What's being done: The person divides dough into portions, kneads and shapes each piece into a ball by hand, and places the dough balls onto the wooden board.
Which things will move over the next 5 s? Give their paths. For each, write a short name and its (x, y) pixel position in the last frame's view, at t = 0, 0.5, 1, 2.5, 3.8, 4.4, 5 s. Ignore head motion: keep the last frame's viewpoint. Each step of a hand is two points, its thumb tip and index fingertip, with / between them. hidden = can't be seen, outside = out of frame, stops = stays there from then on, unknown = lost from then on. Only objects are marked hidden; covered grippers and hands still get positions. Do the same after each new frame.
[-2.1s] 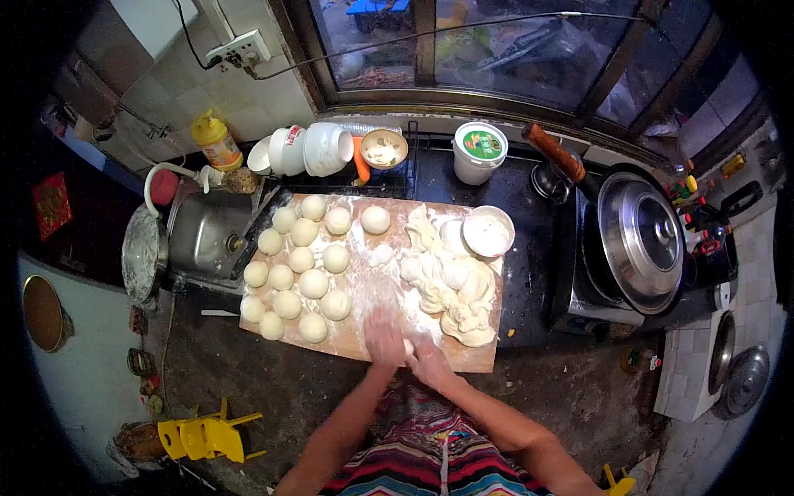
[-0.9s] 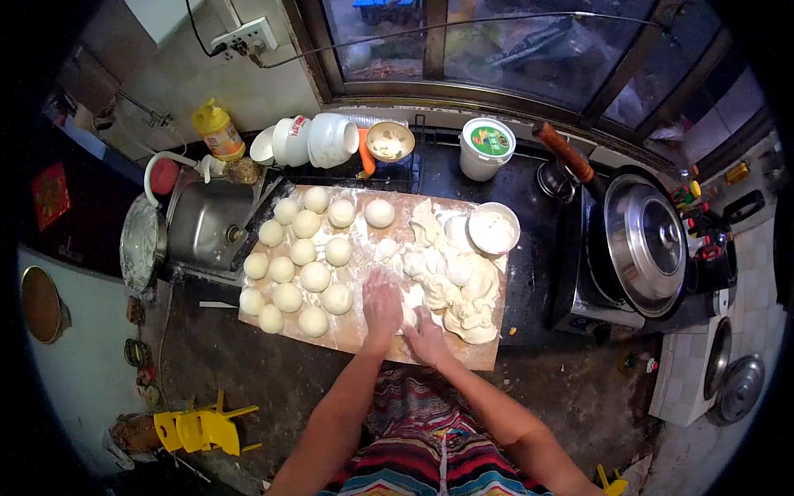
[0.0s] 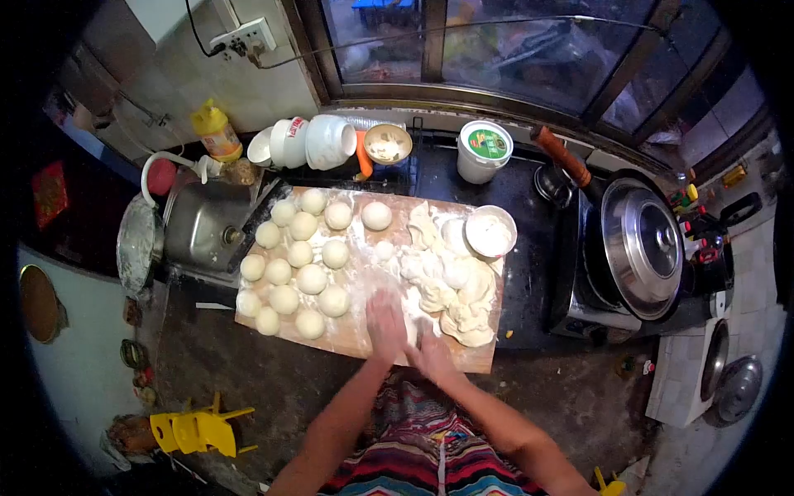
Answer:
round dough portion: (408, 337) (409, 332) (393, 320) (375, 254) (374, 261) stops
round dough portion: (423, 228) (423, 228) (423, 228) (423, 228) (396, 329) (399, 327) (400, 337)
left hand: (397, 310)/(392, 296) (396, 307)/(393, 295) (386, 316)/(374, 300) (380, 267)/(369, 248) (380, 326)/(382, 320) (388, 287)/(386, 295) (394, 297)/(390, 303)
right hand: (407, 345)/(421, 322) (410, 342)/(416, 320) (399, 337)/(398, 315) (387, 325)/(388, 314) (399, 342)/(408, 324) (404, 332)/(405, 317) (410, 335)/(413, 322)

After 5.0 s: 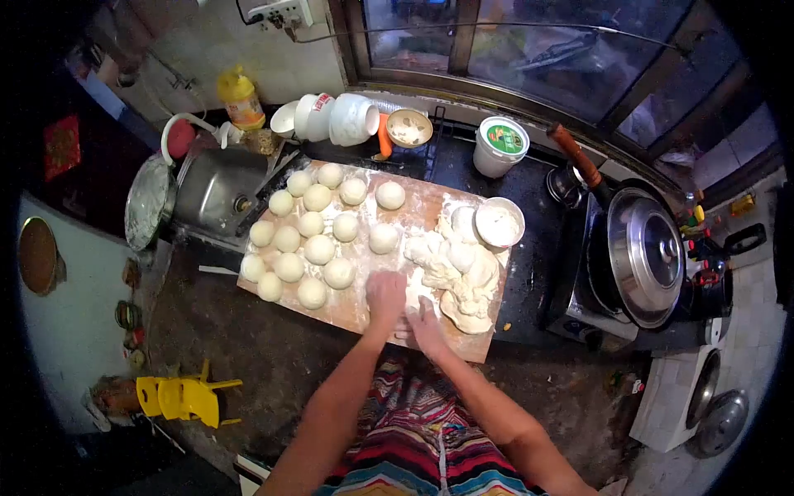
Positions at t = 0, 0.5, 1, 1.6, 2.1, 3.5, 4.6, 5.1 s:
round dough portion: (399, 317) (399, 305) (402, 299) (402, 307) (402, 305) (408, 313) (404, 307) (405, 307)

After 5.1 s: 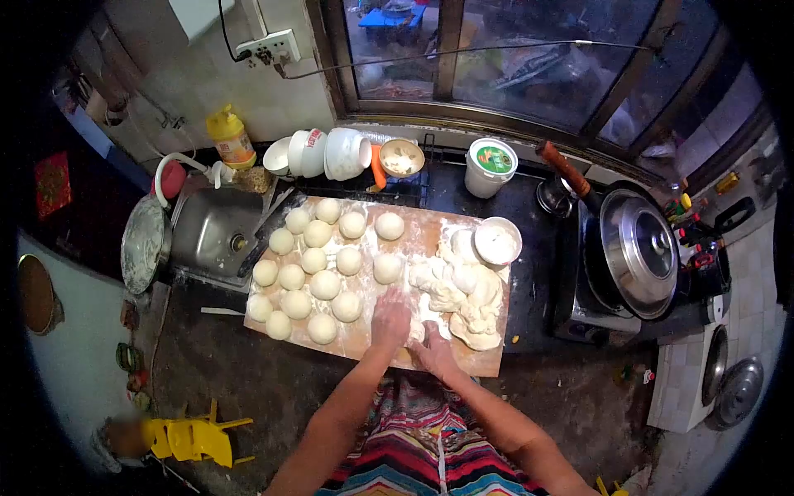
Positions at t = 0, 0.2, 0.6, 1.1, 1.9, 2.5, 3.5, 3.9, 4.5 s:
round dough portion: (414, 332) (415, 359) (416, 339) (415, 341) (398, 337) (405, 321) (422, 226) (425, 232) (425, 232)
soft dough piece: (427, 275) (427, 275) (427, 275) (427, 275) (427, 275) (427, 275) (427, 275) (429, 281) (407, 314)
left hand: (406, 309)/(404, 300) (411, 339)/(410, 332) (407, 323)/(405, 315) (407, 326)/(407, 318) (388, 327)/(382, 315) (388, 334)/(382, 322) (431, 233)/(423, 218) (439, 280)/(433, 264) (418, 317)/(406, 311)
right hand: (413, 346)/(425, 324) (412, 364)/(417, 335) (411, 350)/(417, 328) (412, 350)/(416, 332) (402, 351)/(402, 325) (447, 344)/(445, 333) (464, 328)/(454, 327) (461, 314)/(458, 293) (455, 309)/(458, 292)

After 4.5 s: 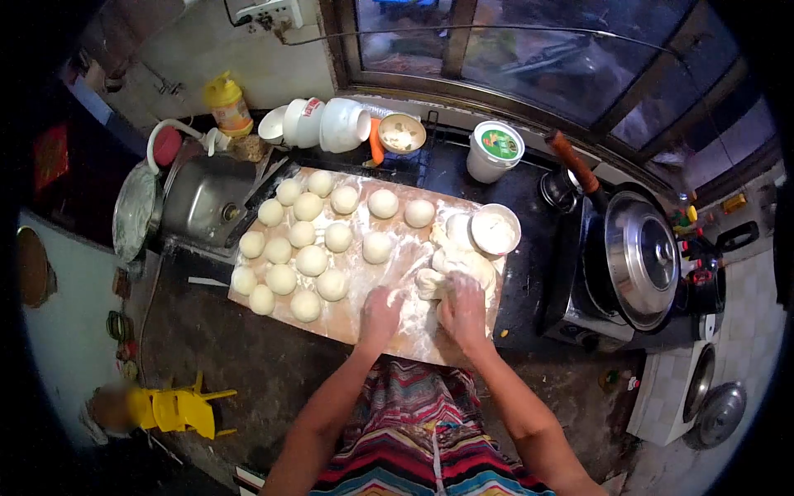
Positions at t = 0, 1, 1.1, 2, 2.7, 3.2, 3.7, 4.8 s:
soft dough piece: (395, 298) (400, 315) (400, 314) (407, 322) (401, 319) (387, 323) stops
large ragged dough lump: (457, 310) (457, 310) (457, 310) (457, 310) (464, 316) (463, 323) (443, 326) (468, 327)
left hand: (405, 302)/(394, 295) (398, 284)/(393, 289) (400, 282)/(394, 287) (407, 321)/(404, 309) (396, 304)/(387, 297) (440, 307)/(424, 297) (453, 323)/(439, 309) (464, 348)/(457, 302)
right hand: (445, 298)/(449, 280) (411, 327)/(417, 309) (407, 321)/(414, 306) (409, 326)/(412, 317) (458, 319)/(469, 301) (483, 322)/(490, 307) (455, 328)/(452, 303) (472, 322)/(482, 312)

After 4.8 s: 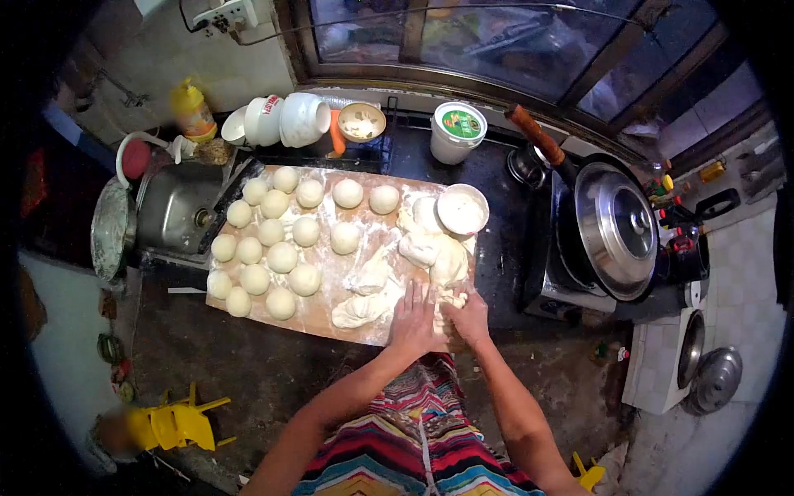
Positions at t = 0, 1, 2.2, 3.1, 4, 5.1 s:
large ragged dough lump: (442, 310) (436, 313) (456, 313) (458, 316) (451, 315) (459, 315)
floury dough chunk: (418, 249) (418, 249) (403, 253) hidden hidden (411, 256)
flat dough piece: (449, 260) (449, 260) (449, 260) (439, 268) (452, 259) (432, 275)
left hand: (441, 331)/(428, 286) (402, 283)/(420, 278) (390, 251)/(389, 237) (391, 310)/(399, 291) (421, 266)/(418, 250) (423, 284)/(417, 264)
right hand: (446, 304)/(455, 293) (438, 316)/(430, 299) (447, 311)/(449, 285) (432, 244)/(441, 247) (443, 330)/(438, 306) (454, 296)/(446, 284)

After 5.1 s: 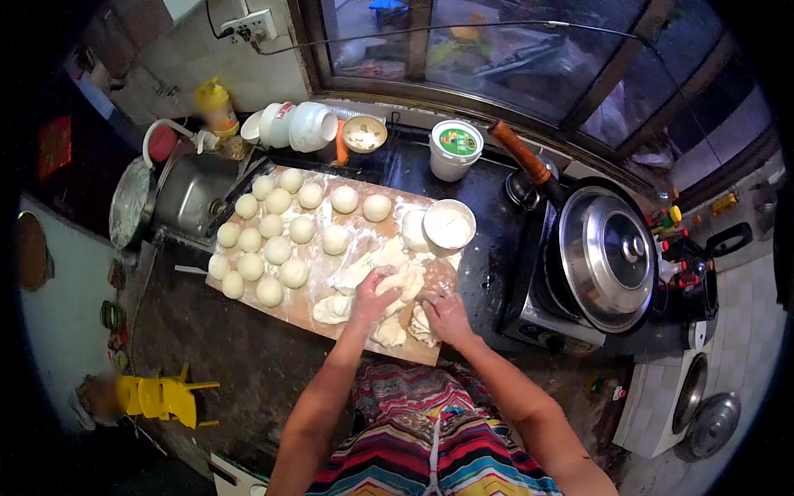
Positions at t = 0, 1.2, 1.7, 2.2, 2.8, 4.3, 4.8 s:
flat dough piece: (404, 281) (431, 287) (429, 299) (376, 327) (361, 322) (437, 291) (420, 290)
white bowl of flour: (448, 224) (448, 224) (448, 224) (449, 223) (452, 208) stops
left hand: (397, 290)/(395, 271) (408, 292)/(426, 282) (394, 290)/(430, 290) (348, 321)/(379, 313) (338, 324)/(362, 313) (433, 311)/(438, 260) (426, 302)/(424, 270)
right hand: (429, 307)/(422, 294) (458, 316)/(456, 318) (517, 376)/(514, 358) (462, 240)/(467, 232) (424, 258)/(430, 241) (438, 286)/(435, 272) (419, 289)/(424, 276)

